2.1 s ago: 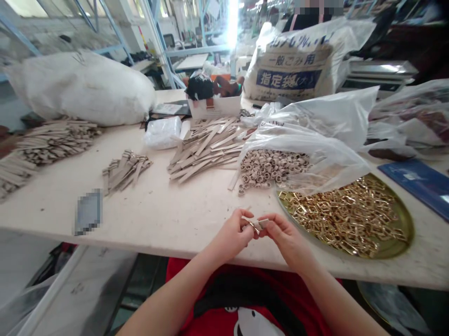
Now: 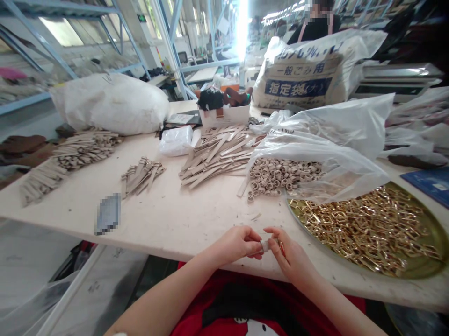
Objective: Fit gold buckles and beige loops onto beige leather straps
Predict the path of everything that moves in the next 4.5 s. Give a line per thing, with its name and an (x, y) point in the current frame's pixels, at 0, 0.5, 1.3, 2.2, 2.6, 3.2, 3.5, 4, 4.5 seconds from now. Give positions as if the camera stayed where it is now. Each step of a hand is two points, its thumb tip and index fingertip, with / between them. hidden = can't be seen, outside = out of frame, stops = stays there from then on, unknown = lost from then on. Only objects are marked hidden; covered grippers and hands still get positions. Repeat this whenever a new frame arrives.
beige leather strap with gold buckle: (265, 245) (263, 240) (236, 220) (239, 228) stops
beige leather strap: hidden hidden hidden (218, 170) (243, 264) (252, 267) (251, 268) (241, 228) (235, 214)
small beige loop: hidden hidden hidden hidden hidden (275, 192) (281, 200) (267, 233) (269, 234)
bunch of beige leather straps: (209, 167) (209, 167) (205, 170) (200, 184) (201, 190) stops
left hand: (265, 250)/(263, 249) (265, 243)/(260, 252) (227, 169)/(225, 163) (219, 178)/(224, 171) (264, 249)/(268, 255) (263, 241)/(268, 230) (263, 239)/(268, 229) (228, 198)/(228, 191) (223, 202)/(219, 193)
right hand: (269, 240)/(264, 232) (266, 236)/(260, 229) (258, 227)/(256, 230) (268, 219)/(267, 212) (273, 226)/(269, 226) (275, 197)/(275, 195) (281, 201)/(279, 199) (272, 232)/(268, 231) (270, 232)/(272, 230)

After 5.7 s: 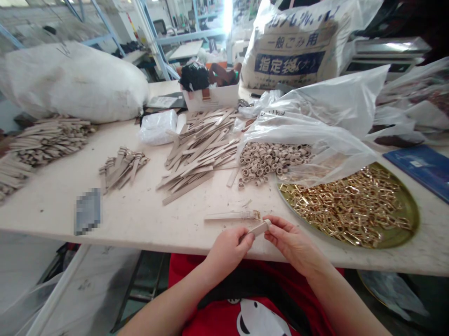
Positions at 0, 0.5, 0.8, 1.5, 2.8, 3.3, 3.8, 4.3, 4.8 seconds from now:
beige leather strap: (254, 232) (252, 235) (257, 237) (236, 234) (242, 226) (252, 228) (255, 231) (255, 233) (255, 226)
small beige loop: (267, 224) (264, 230) (261, 234) hidden hidden hidden hidden hidden hidden
gold buckle: hidden hidden hidden (282, 186) (256, 225) (257, 226) (254, 229) (253, 232) (252, 226)
left hand: (253, 236)/(250, 247) (249, 236)/(250, 247) (257, 235)/(257, 249) (248, 217)/(247, 223) (253, 228)/(254, 229) (256, 233)/(260, 237) (257, 233)/(257, 243) (255, 237)/(255, 245) (260, 230)/(251, 236)
right hand: (269, 227)/(265, 219) (265, 230)/(263, 226) (269, 229)/(263, 227) (285, 190)/(284, 192) (254, 231)/(253, 223) (260, 230)/(258, 227) (259, 231)/(258, 235) stops

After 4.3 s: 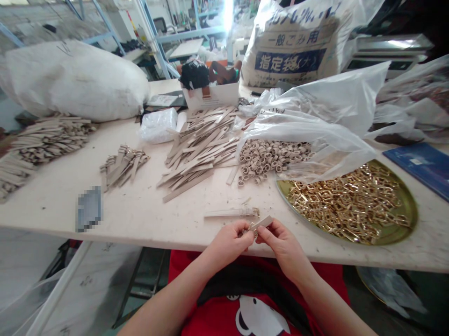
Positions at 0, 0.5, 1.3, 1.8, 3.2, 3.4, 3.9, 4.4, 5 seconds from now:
beige leather strap: (254, 230) (254, 223) (248, 217) (246, 210) (253, 224) (255, 228) (256, 231) (255, 232) (251, 237)
gold buckle: (253, 229) (252, 223) (253, 215) (254, 212) (250, 222) (249, 226) (261, 224) (259, 225) (266, 230)
small beige loop: hidden hidden (265, 175) (260, 203) (256, 223) (257, 228) (262, 231) (257, 232) (254, 237)
left hand: (254, 234)/(254, 241) (259, 226)/(250, 232) (252, 212)/(251, 218) (250, 205)/(247, 212) (250, 226)/(248, 220) (252, 229)/(248, 226) (260, 238)/(255, 236) (255, 237)/(253, 236) (254, 246)/(254, 234)
right hand: (258, 226)/(257, 230) (256, 227)/(258, 230) (265, 176)/(270, 179) (263, 205)/(263, 205) (272, 213)/(257, 221) (260, 223)/(253, 227) (265, 220)/(263, 229) (261, 221)/(264, 231) (256, 233)/(259, 225)

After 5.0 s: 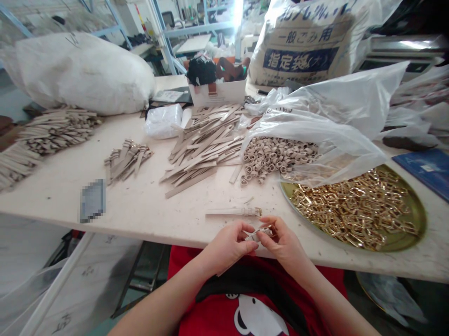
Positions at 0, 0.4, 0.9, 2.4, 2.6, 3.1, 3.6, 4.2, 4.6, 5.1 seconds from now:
beige leather strap: (252, 237) (251, 242) (255, 245) (257, 250) (258, 249) (254, 245) (256, 244) (251, 212) (231, 203) (229, 205)
beige leather strap: hidden hidden hidden hidden hidden hidden hidden hidden (213, 171) (202, 176)
gold buckle: (267, 231) (269, 239) (271, 245) (270, 248) (275, 248) (270, 246) (268, 241) (262, 224) (259, 214) (255, 203)
small beige loop: (255, 237) (254, 241) (256, 244) (258, 250) (259, 249) hidden hidden hidden hidden hidden
left hand: (255, 246)/(255, 234) (255, 247)/(252, 245) (255, 251)/(252, 261) (254, 251)/(245, 269) (254, 250)/(249, 267) (256, 252)/(252, 262) (256, 248)/(252, 260) (252, 217)/(248, 226) (237, 179)/(229, 179) (188, 174)/(180, 171)
right hand: (257, 233)/(260, 225) (259, 237)/(259, 239) (262, 242)/(260, 243) (262, 249)/(259, 246) (266, 248)/(261, 244) (262, 246)/(257, 242) (265, 243)/(259, 236) (261, 211)/(254, 205) (251, 195)/(249, 200) (274, 194)/(269, 192)

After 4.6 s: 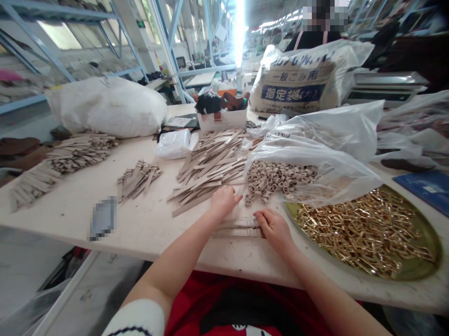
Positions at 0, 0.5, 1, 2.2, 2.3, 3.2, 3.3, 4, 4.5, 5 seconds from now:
beige leather strap: (219, 189) (210, 196) (252, 298) (252, 250) (255, 246) (247, 250) (248, 250) (248, 255) (254, 244) (257, 250)
gold buckle: (266, 236) (262, 224) stops
small beige loop: hidden hidden (292, 190) (271, 232) (268, 235) hidden hidden hidden hidden hidden
gold buckle: hidden hidden hidden hidden hidden (300, 213) (299, 212) (267, 238) stops
left hand: (242, 198)/(235, 197) (198, 195)/(191, 192) (274, 284)/(275, 284) (261, 237)/(262, 246) (260, 240)/(262, 251) (258, 239)/(262, 242) (259, 241)/(262, 244) (267, 242)/(264, 243) (256, 244)/(257, 255) (260, 252)/(263, 256)
right hand: (257, 214)/(255, 220) (279, 214)/(274, 212) (293, 192)/(291, 191) (274, 231)/(272, 231) (273, 233)/(273, 233) (304, 220)/(304, 225) (304, 219)/(304, 223) (266, 245)/(267, 246) (274, 236)/(272, 228) (273, 239)/(271, 230)

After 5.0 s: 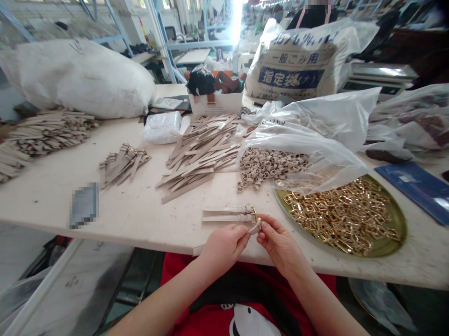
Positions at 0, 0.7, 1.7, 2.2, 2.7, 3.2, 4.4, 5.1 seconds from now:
beige leather strap: (247, 234) (245, 236) (251, 239) (253, 240) (243, 217) (244, 217) (247, 220) (251, 230)
gold buckle: (258, 223) (247, 231) (246, 238) (252, 240) (254, 219) hidden hidden hidden
small beige loop: hidden hidden hidden hidden (255, 186) (255, 211) (259, 217) (260, 224)
left hand: (249, 236)/(252, 239) (250, 234)/(248, 238) (250, 241)/(248, 249) (259, 248)/(250, 253) (249, 217)/(252, 219) (246, 216)/(248, 221) (247, 222)/(250, 227) (249, 233)/(248, 243)
right hand: (263, 223)/(261, 215) (251, 232)/(252, 234) (254, 241)/(252, 241) (254, 239)/(258, 243) (258, 188)/(256, 188) (253, 211)/(248, 210) (262, 214)/(254, 212) (262, 223)/(262, 222)

